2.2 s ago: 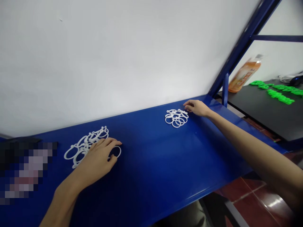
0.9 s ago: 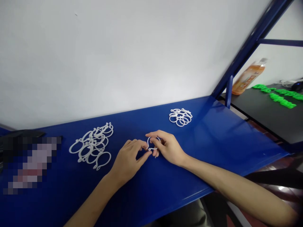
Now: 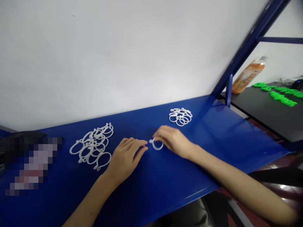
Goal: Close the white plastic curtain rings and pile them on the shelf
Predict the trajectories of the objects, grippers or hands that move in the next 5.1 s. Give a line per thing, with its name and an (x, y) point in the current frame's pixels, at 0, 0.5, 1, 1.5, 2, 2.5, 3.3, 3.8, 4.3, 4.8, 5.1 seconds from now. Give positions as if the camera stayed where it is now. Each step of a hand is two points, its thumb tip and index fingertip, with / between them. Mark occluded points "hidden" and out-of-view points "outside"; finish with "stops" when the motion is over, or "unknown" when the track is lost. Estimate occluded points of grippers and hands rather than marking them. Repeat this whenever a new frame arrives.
white plastic curtain ring: (158, 144) (184, 106) (183, 109) hidden hidden hidden hidden hidden hidden hidden hidden
white plastic curtain ring: hidden hidden hidden hidden hidden (149, 140) (153, 154) (151, 140) (175, 109) stops
left hand: (144, 147)/(145, 146) (137, 144)/(139, 143) (136, 143)/(137, 142) (116, 134)/(109, 127) (123, 137)/(124, 134) (148, 150)/(148, 144) (147, 149)/(148, 152) (145, 149)/(147, 143) (143, 146)/(145, 142) (144, 146)/(146, 143) (134, 139)/(135, 135)
right hand: (156, 138)/(154, 140) (182, 106)/(182, 105) (182, 106)/(180, 107) (182, 102)/(178, 101) (158, 129)/(155, 129) (150, 144)/(153, 145) (151, 148)/(149, 150) (154, 142)/(154, 142) (176, 108)/(176, 109) (178, 106)/(175, 108) (175, 104)/(172, 105)

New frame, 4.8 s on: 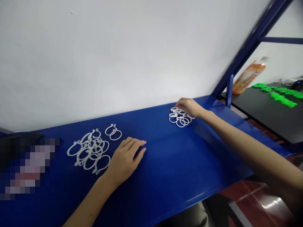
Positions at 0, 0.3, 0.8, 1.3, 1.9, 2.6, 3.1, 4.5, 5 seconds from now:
white plastic curtain ring: (116, 135) (116, 135) (117, 135) (146, 143) (151, 160) (153, 147) (148, 144) (167, 111) (167, 111)
white plastic curtain ring: (110, 131) (110, 131) (110, 131) (110, 131) (110, 131) (110, 131) (110, 131) (122, 133) (122, 133)
left hand: (143, 148)/(146, 144) (134, 141)/(135, 136) (122, 137)/(120, 138) (146, 149)/(147, 150) (145, 149)/(147, 156) (150, 153)/(149, 152) (146, 150)/(146, 149) (130, 139)/(125, 134) (129, 139)/(125, 134)
right hand: (179, 106)/(175, 109) (176, 104)/(172, 106) (148, 153)/(145, 151) (150, 144)/(150, 143) (151, 154)/(149, 158) (154, 142)/(155, 144) (150, 151)/(147, 149) (175, 111)/(174, 113) (170, 108)/(164, 109)

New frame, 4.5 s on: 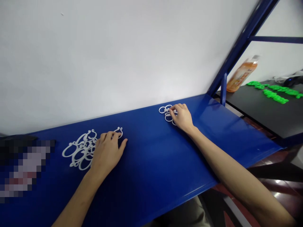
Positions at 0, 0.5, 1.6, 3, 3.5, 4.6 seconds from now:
white plastic curtain ring: (117, 133) (118, 133) (139, 141) (145, 157) (140, 142) (161, 116)
left hand: (126, 139)/(121, 134) (125, 139)/(122, 134) (142, 148)/(142, 150) (143, 149)/(141, 151) (144, 149)/(141, 151) (116, 140)/(119, 134)
right hand: (170, 110)/(170, 112) (166, 107)/(160, 109) (142, 140)/(142, 141) (145, 150)/(143, 156) (146, 150)/(142, 145) (169, 114)/(169, 114)

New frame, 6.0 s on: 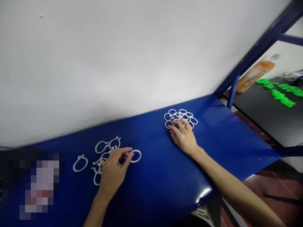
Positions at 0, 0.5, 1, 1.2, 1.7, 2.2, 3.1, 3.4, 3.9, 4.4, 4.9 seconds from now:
white plastic curtain ring: (135, 156) (150, 166) (151, 172) (152, 176) (153, 179) (153, 164) (181, 121) (181, 118) hidden hidden hidden
white plastic curtain ring: (115, 144) (115, 144) (115, 144) (115, 144) (115, 144) (115, 144) (115, 144) (115, 144) (117, 145) (127, 146) (159, 166)
left hand: (133, 153)/(131, 149) (148, 164)/(148, 159) (149, 166)/(148, 167) (150, 168)/(149, 170) (152, 169)/(150, 175) (152, 166)/(150, 159) (127, 150)/(124, 142) (122, 150)/(120, 144) (120, 151)/(120, 146) (127, 151)/(126, 151) (150, 163)/(150, 155)
right hand: (172, 130)/(168, 127) (155, 163)/(149, 159) (153, 167)/(150, 168) (153, 170)/(150, 171) (155, 174)/(153, 177) (156, 163)/(153, 163) (178, 122)/(177, 123) (181, 117)/(180, 118) (181, 119)/(180, 120) (158, 149)/(155, 146) (154, 160)/(151, 163)

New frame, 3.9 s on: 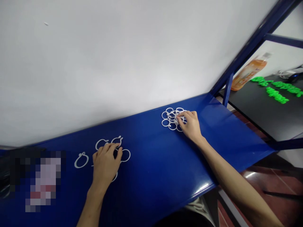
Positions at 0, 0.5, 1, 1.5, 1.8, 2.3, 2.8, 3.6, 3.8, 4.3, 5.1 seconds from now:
white plastic curtain ring: (116, 143) (126, 142) (156, 159) (152, 158) (153, 167) (152, 165) (181, 114) (180, 115) hidden hidden hidden
white plastic curtain ring: (125, 155) (125, 155) (125, 155) (125, 155) (125, 155) (125, 155) (125, 155) (125, 155) (125, 155) (140, 160) (153, 159)
left hand: (120, 148)/(119, 144) (126, 147)/(125, 148) (148, 158)/(148, 151) (146, 157)/(144, 157) (148, 159)/(147, 159) (148, 160)/(148, 163) (123, 147)/(121, 142) (110, 146)/(113, 142) (111, 148)/(114, 142) (137, 154)/(135, 157) (146, 157)/(148, 156)
right hand: (178, 117)/(177, 118) (156, 145)/(153, 142) (152, 155)/(149, 158) (153, 155)/(151, 151) (151, 163)/(149, 165) (151, 163)/(150, 163) (177, 112)/(175, 113) (179, 112)/(176, 112) (179, 111)/(177, 112) (154, 159)/(149, 150) (153, 160)/(150, 154)

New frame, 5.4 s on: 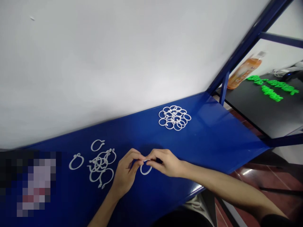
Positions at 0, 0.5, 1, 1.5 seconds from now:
white plastic curtain ring: (146, 168) (147, 171) (146, 157) (172, 126)
left hand: (143, 160)/(145, 160) (145, 160)/(146, 162) (145, 158)/(145, 155) (116, 148)/(114, 142)
right hand: (148, 165)/(146, 162) (148, 168)/(148, 169) (150, 160)/(147, 159) (173, 124)/(171, 124)

